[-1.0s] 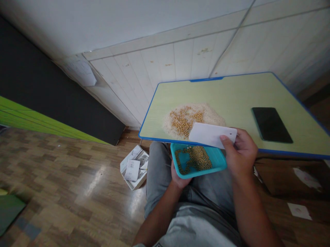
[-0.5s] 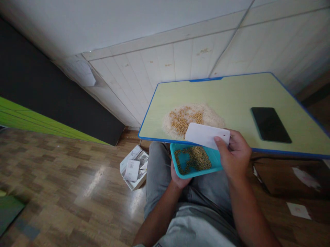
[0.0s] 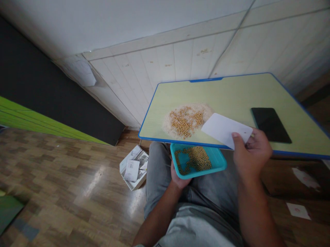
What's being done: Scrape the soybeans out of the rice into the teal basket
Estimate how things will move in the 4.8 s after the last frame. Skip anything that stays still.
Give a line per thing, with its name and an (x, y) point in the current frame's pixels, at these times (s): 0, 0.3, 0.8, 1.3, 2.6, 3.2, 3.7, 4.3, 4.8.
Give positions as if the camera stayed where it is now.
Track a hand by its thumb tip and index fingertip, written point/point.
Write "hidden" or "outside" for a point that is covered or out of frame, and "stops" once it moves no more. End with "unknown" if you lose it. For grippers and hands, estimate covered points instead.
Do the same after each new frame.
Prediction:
white plastic scraper card: (226, 131) (222, 129) (214, 131) (212, 133) (209, 136) (217, 134) (211, 135) (228, 129) (222, 121)
right hand: (231, 132)/(239, 130) (227, 131)/(235, 130) (220, 132)/(225, 130) (219, 133)/(223, 131) (216, 135)/(220, 132) (223, 133)/(229, 132) (217, 135)/(222, 134) (232, 130)/(241, 132) (226, 122)/(232, 122)

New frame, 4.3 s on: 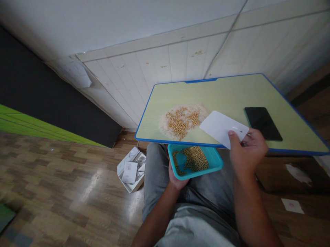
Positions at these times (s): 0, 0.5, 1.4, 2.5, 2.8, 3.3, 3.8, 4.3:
white plastic scraper card: (223, 129) (217, 121) (214, 122) (212, 133) (211, 134) (209, 134) (212, 133) (219, 136)
right hand: (227, 130)/(236, 131) (221, 122)/(227, 121) (219, 123)/(224, 120) (218, 132)/(222, 130) (216, 134)/(221, 131) (215, 134)/(219, 131) (218, 132)/(223, 131) (225, 133)/(230, 133)

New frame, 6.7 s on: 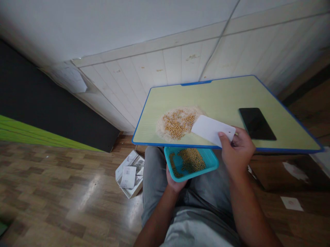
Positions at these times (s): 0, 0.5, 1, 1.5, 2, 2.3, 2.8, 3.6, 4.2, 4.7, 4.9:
white plastic scraper card: (213, 131) (207, 137) (217, 125) (212, 122) (208, 129) (209, 129) (207, 131) (200, 135) (198, 137) (196, 135) (194, 136)
right hand: (217, 132)/(223, 131) (213, 137)/(218, 134) (221, 126)/(228, 125) (216, 123)/(220, 121) (214, 129)/(217, 127) (215, 130)/(219, 128) (213, 132)/(216, 129) (206, 134)/(208, 132) (204, 135)/(206, 133) (202, 134)/(202, 133) (201, 135)/(201, 133)

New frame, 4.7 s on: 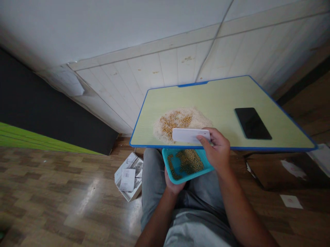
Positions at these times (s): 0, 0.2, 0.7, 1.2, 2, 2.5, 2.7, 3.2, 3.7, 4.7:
white plastic scraper card: (191, 136) (190, 137) (194, 138) (201, 137) (203, 136) (220, 127) (216, 130) (214, 130) (214, 131) (211, 132)
right hand: (197, 136)/(197, 134) (196, 136)/(196, 134) (200, 136)/(202, 134) (207, 137)/(210, 135) (208, 136)/(213, 136) (224, 129)/(231, 130) (220, 131)/(227, 131) (219, 132)/(224, 132) (219, 132)/(224, 132) (216, 132)/(222, 132)

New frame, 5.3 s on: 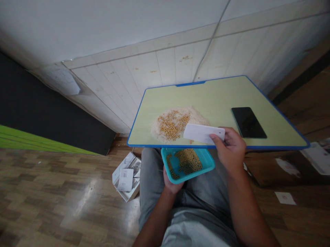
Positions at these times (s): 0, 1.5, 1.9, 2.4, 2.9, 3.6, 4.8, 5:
white plastic scraper card: (204, 134) (210, 132) (196, 127) (196, 117) (192, 123) (190, 124) (184, 124) (179, 129)
right hand: (210, 134)/(213, 133) (213, 133)/(222, 136) (201, 129)/(205, 130) (204, 115)/(207, 112) (199, 123)/(200, 112) (196, 125)/(195, 113) (193, 124)/(190, 123) (189, 127)/(185, 129)

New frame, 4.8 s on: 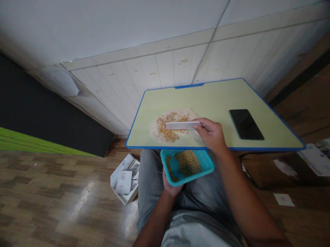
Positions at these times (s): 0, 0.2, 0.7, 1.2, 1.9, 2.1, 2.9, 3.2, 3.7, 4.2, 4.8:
white plastic scraper card: (183, 126) (178, 130) (186, 129) (187, 129) (199, 127) (206, 130) (199, 136) (200, 137) (198, 137) (199, 139) (194, 139)
right hand: (192, 126)/(189, 125) (188, 129)/(184, 131) (193, 125)/(189, 128) (195, 125)/(192, 128) (209, 125)/(207, 124) (216, 130)/(214, 128) (208, 134)/(205, 134) (208, 135)/(206, 136) (207, 136)/(205, 135) (208, 136)/(207, 136) (203, 137)/(200, 136)

